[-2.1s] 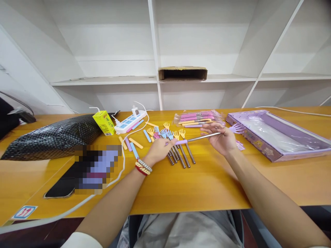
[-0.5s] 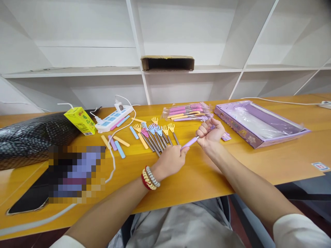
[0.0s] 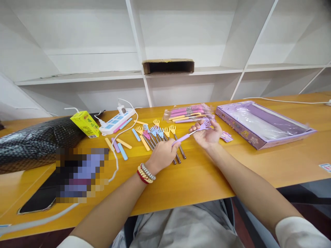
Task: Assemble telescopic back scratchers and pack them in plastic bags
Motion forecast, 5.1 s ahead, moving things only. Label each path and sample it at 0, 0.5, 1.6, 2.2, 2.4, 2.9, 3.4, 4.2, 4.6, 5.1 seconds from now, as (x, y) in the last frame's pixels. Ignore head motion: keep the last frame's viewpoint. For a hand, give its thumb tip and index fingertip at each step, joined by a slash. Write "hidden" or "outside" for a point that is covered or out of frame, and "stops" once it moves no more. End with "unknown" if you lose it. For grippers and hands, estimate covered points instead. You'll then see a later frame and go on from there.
purple telescopic back scratcher: (190, 134) (184, 140) (175, 144) (183, 119) (182, 119) (182, 120) (185, 124) (189, 126) (182, 125) (183, 125)
left hand: (178, 144)/(175, 149) (168, 143)/(166, 145) (170, 146)/(172, 146) (125, 128)/(131, 123) (122, 127)/(128, 122) (129, 126)/(131, 122) (131, 128)/(131, 127) (131, 128)/(107, 120) (130, 126)/(104, 120) (129, 126)/(108, 123)
right hand: (211, 120)/(204, 125) (186, 142)/(185, 143) (178, 147)/(175, 148) (244, 109)/(243, 109) (262, 108)/(259, 109) (255, 112)/(251, 114) (262, 114)/(249, 115) (279, 122)/(264, 118) (279, 119)/(260, 111) (261, 116)/(254, 113)

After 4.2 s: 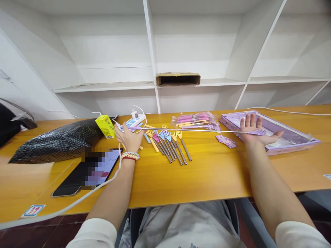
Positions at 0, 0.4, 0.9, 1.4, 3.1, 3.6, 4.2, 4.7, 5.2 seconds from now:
purple telescopic back scratcher: (195, 130) (189, 129) (190, 129) (193, 132) (188, 123) (188, 122) (185, 126) (185, 126) (183, 128)
left hand: (144, 131)/(126, 122) (144, 129)/(123, 123) (143, 128)/(126, 125) (152, 136)/(149, 137) (139, 129)/(143, 126) (138, 127)/(135, 122) (117, 126)/(117, 125) (118, 125)/(120, 126) (121, 130)/(120, 126)
right hand: (280, 130)/(266, 126) (279, 127)/(262, 120) (263, 124)/(256, 121) (239, 122)/(232, 120) unknown

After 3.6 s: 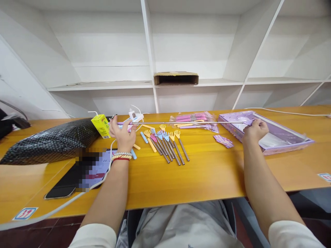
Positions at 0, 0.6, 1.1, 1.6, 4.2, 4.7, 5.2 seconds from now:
purple telescopic back scratcher: (186, 123) (183, 126) (183, 127) (181, 129) (186, 130) stops
left hand: (136, 127)/(133, 122) (114, 126)/(114, 125) (115, 126)/(117, 126) (118, 130)/(117, 127) (106, 129)/(107, 129) (103, 127)/(113, 127) (135, 129)/(137, 133)

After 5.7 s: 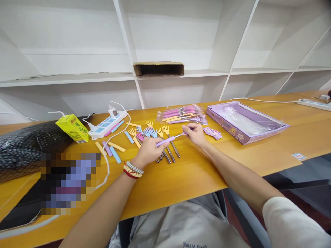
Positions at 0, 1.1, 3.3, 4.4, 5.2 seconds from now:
purple telescopic back scratcher: (177, 136) (178, 135) (203, 105) (167, 133) (166, 134)
left hand: (169, 143)/(165, 149) (173, 148)/(173, 146) (170, 145)/(171, 137) (135, 126)/(136, 126) (132, 124)/(133, 125)
right hand: (182, 126)/(185, 133) (176, 138)/(174, 139) (201, 112)/(204, 110) (170, 136)/(176, 138) (169, 137)/(178, 142)

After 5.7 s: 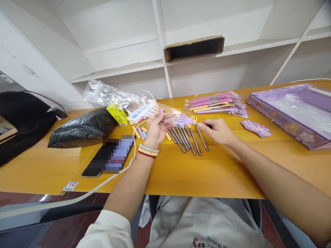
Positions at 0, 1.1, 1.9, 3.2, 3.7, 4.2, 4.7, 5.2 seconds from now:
purple telescopic back scratcher: (197, 124) (177, 116) (175, 119) (174, 114) (180, 114) (188, 115) (187, 113) (184, 113)
clear plastic bag: (136, 105) (165, 108) (174, 117) (174, 116) (180, 115) (187, 116) (186, 116) (183, 113)
small purple label card: hidden hidden hidden hidden hidden (250, 122) (235, 115) (208, 143)
left hand: (164, 111)/(166, 112) (190, 125)/(190, 126) (185, 123)/(185, 126) (184, 124)/(182, 124) (189, 126)/(187, 124) (194, 130)/(188, 118) (192, 128)/(178, 112) (193, 128)/(190, 119)
right hand: (199, 126)/(206, 133) (192, 131)/(192, 121) (192, 140)/(192, 123) (192, 148)/(192, 144) (247, 113)/(251, 115) (247, 122)/(251, 121) (235, 115)/(232, 114) (203, 159)/(196, 139)

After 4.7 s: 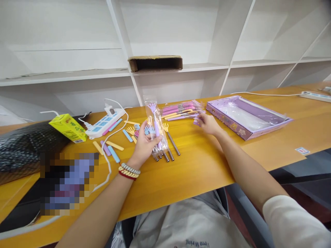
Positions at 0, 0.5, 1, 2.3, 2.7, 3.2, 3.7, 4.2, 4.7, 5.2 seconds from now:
purple telescopic back scratcher: (156, 123) (153, 124) (161, 129) (168, 124) (168, 131) (173, 130) (172, 133) (167, 128) stops
clear plastic bag: (156, 126) (152, 124) (160, 125) (168, 121) (168, 129) (174, 128) (175, 130) (171, 125) stops
small purple label card: (198, 121) (178, 149) (176, 144) (178, 140) (178, 135) (195, 117) (200, 116) (201, 112) stops
left hand: (162, 138)/(148, 122) (163, 138)/(159, 129) (164, 138)/(167, 137) (168, 144)/(168, 136) (167, 144)/(167, 139) (163, 148)/(166, 142) (160, 147)/(164, 140) (153, 139)/(153, 133) (146, 133)/(141, 128) (147, 134)/(142, 129)
right hand: (198, 121)/(196, 121) (174, 166)/(167, 147) (168, 151)/(171, 151) (169, 140)/(179, 145) (174, 130)/(178, 134) (190, 117)/(190, 118) (195, 116)/(197, 117) (199, 111)/(206, 113) stops

